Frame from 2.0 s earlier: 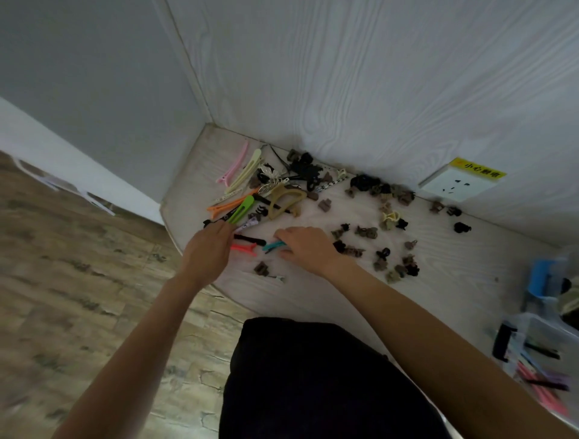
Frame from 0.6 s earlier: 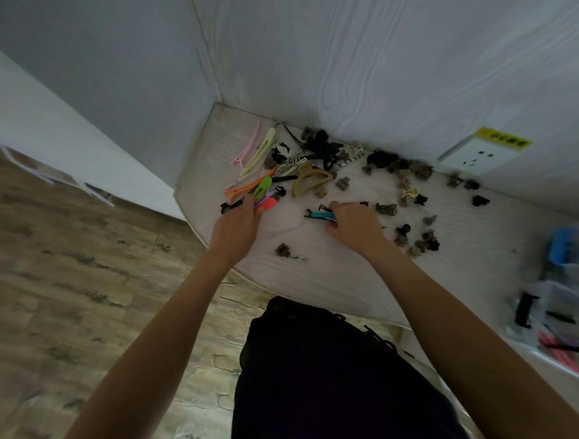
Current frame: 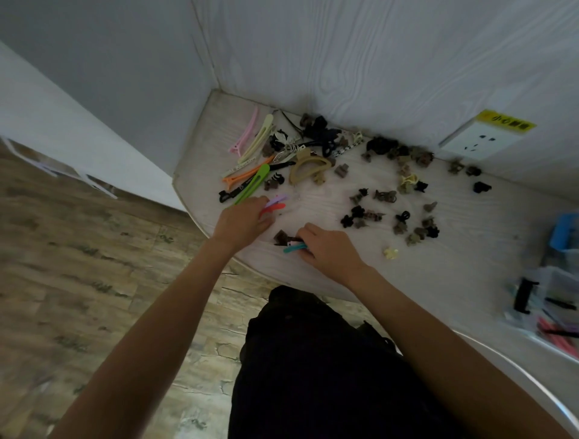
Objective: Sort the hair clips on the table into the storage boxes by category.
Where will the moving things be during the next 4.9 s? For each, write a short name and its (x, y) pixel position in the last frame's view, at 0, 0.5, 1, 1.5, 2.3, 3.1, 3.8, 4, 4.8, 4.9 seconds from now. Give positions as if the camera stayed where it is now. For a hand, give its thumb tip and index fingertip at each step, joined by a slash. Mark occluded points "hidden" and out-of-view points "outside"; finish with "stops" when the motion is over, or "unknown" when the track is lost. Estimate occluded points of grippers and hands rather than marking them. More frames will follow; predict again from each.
coral and lilac hair clips: (275, 205) (271, 199) (439, 236) outside (559, 298) (559, 298) hidden hidden hidden hidden
teal and black hair clips: (295, 245) (340, 216) (565, 307) outside (527, 298) (564, 317) stops
long pink and cream hair clips: (252, 137) (252, 137) (252, 137) (252, 137) (252, 137) (252, 137) (252, 137) (252, 137) (252, 137) (259, 123)
large tan claw clip: (308, 167) (308, 167) (308, 167) (308, 167) (308, 167) (313, 165) (341, 198) stops
small brown claw clip: (281, 237) (287, 207) stops
left hand: (273, 212)/(265, 209) (272, 203)/(262, 212) (448, 248)/(443, 256) outside (527, 302)/(533, 282) (310, 173)/(303, 158) (289, 192)/(292, 189) (301, 213)/(306, 201) (264, 133)/(241, 125) (268, 133)/(243, 126)
right hand: (299, 249)/(303, 241) (344, 218)/(349, 210) (573, 314)/outside outside outside/(578, 297) (402, 215)/(398, 196) (357, 173)/(360, 168) (357, 170)/(358, 172) (350, 136)/(347, 132) (351, 149)/(350, 146)

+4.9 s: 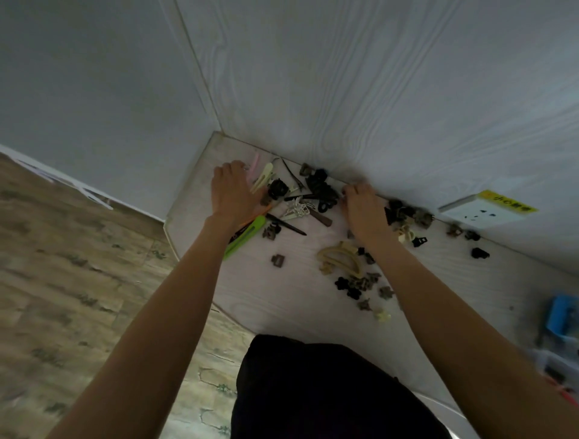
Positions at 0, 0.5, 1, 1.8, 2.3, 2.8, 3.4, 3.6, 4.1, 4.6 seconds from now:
long pink and cream hair clips: (258, 171) (260, 182) (233, 183) (249, 211) (257, 200) (462, 332) outside outside (553, 384) (553, 384)
long orange hair clip: (246, 224) (246, 224) (246, 224) (261, 214) (273, 201) (475, 343) (521, 363) (535, 369) (565, 381) (565, 381)
brown and black flat hair clips: (319, 217) (320, 212) (316, 212) (287, 220) (323, 217) (551, 377) hidden hidden hidden hidden
left hand: (266, 183)/(242, 171) (264, 192)/(255, 180) (236, 184)/(233, 191) (254, 217)/(241, 210) (259, 210)/(246, 206) (485, 354)/(446, 346) outside (576, 418)/outside (517, 380)/(506, 360) (240, 262)/(224, 224)
right hand: (350, 204)/(349, 200) (329, 211)/(328, 203) (316, 215)/(325, 198) (300, 242)/(300, 231) (328, 231)/(332, 235) outside/(571, 413) outside outside (565, 430)/(554, 404) (329, 299)/(322, 281)

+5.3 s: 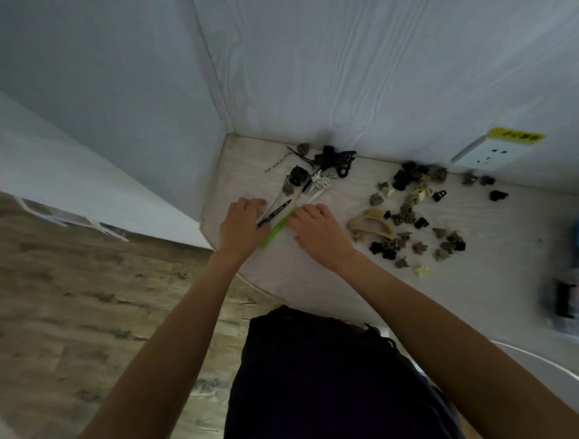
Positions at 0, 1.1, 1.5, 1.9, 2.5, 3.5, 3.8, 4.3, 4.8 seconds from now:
long green hair clip: (277, 228) (350, 199) (367, 195) (374, 163) (392, 180) (325, 166) (299, 192) (314, 168) (325, 172)
thin black and white hair clips: (272, 214) (283, 170) (277, 169) (276, 159) (317, 178) (265, 162) (268, 145) (275, 155) (254, 193)
silver metal claw clip: (318, 182) (318, 182) (353, 176) (357, 182) (356, 194) (349, 225) stops
left hand: (268, 221)/(262, 205) (290, 172)/(280, 178) (278, 168)/(273, 174) (284, 166)/(267, 164) (314, 186)/(307, 177) (268, 174)/(264, 181) (267, 153)/(263, 152) (272, 160)/(267, 169) (257, 201)/(257, 210)
right hand: (301, 232)/(294, 226) (343, 212)/(335, 205) (350, 197)/(346, 193) (365, 162)/(365, 163) (376, 175)/(366, 177) (323, 166)/(327, 169) (304, 192)/(296, 182) (318, 170)/(323, 169) (338, 178)/(336, 174)

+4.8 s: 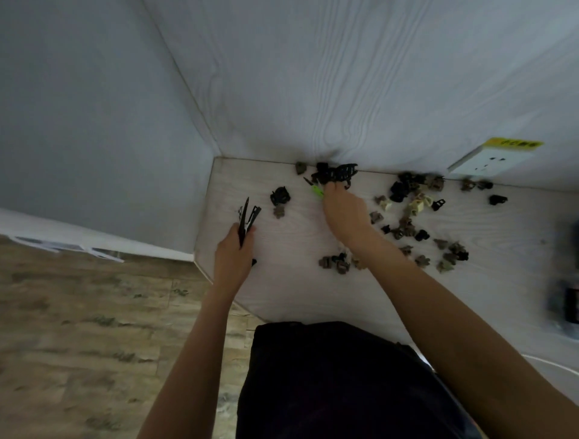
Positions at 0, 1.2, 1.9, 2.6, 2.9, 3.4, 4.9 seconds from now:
long green hair clip: (318, 191) outside outside stops
large tan claw clip: (365, 245) (365, 245) (365, 245) (365, 245) (365, 245) (365, 245) outside
thin black and white hair clips: (247, 220) outside hidden hidden hidden hidden hidden
silver metal claw clip: (347, 244) (347, 244) (347, 244) (347, 244) (347, 244) (347, 244) outside
left hand: (250, 228)/(252, 237) outside outside (550, 309)/(558, 297) (403, 304)/(399, 278) (280, 275)/(241, 251) outside
right hand: (332, 196)/(330, 191) outside outside outside (547, 316)/(529, 294) (385, 273)/(376, 238) outside

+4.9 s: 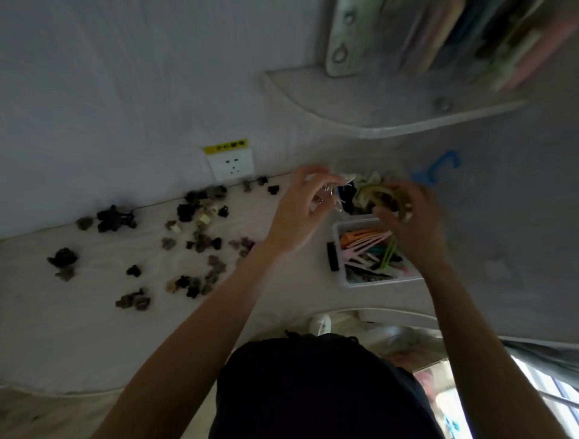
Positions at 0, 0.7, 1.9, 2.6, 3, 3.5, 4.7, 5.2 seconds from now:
large tan claw clip: (382, 198) (373, 183) (390, 182) (394, 177) stops
handful of small brown, black and cream claw clips: (199, 276) (199, 276) (199, 276) (199, 276) (193, 285) (207, 284) (227, 264) (358, 191)
left hand: (332, 196)/(340, 182) (351, 209)/(348, 194) (348, 209)/(347, 197) (143, 298)/(97, 290) (181, 302)/(162, 268) (206, 301)/(186, 262) (225, 269)/(223, 250) (351, 191)/(354, 172)
right hand: (376, 208)/(388, 188) (398, 187)/(388, 167) (397, 186)/(392, 186) (231, 266)/(248, 229) (205, 277)/(219, 247) (207, 305)/(216, 258) (232, 267)/(229, 256) (359, 193)/(358, 183)

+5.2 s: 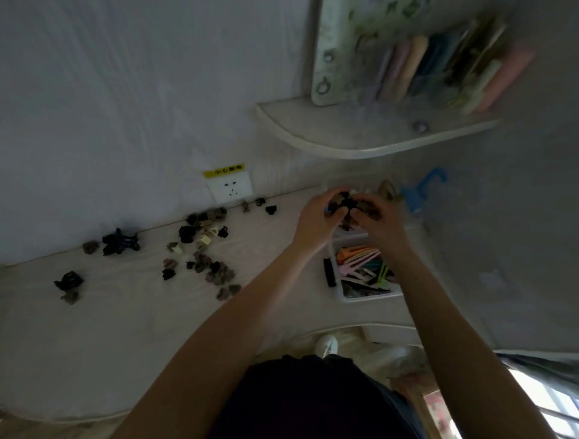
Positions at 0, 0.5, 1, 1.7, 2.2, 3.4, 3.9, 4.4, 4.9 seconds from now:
handful of small dark claw clips: (214, 272) (214, 272) (214, 272) (220, 276) (216, 276) (363, 200) (359, 207) (356, 215) (356, 215)
left hand: (345, 207)/(347, 190) (324, 211)/(332, 194) (182, 274)/(168, 252) (216, 279)/(213, 262) (214, 279)/(214, 258) (362, 204)/(357, 196) (320, 210)/(328, 203) (199, 258)/(162, 234) (205, 257)/(194, 233)
right hand: (352, 210)/(351, 200) (351, 212)/(352, 201) (232, 301)/(248, 256) (213, 286)/(223, 262) (208, 288)/(217, 257) (357, 213)/(365, 203) (338, 204)/(336, 200) (254, 225)/(261, 196) (228, 239)/(227, 224)

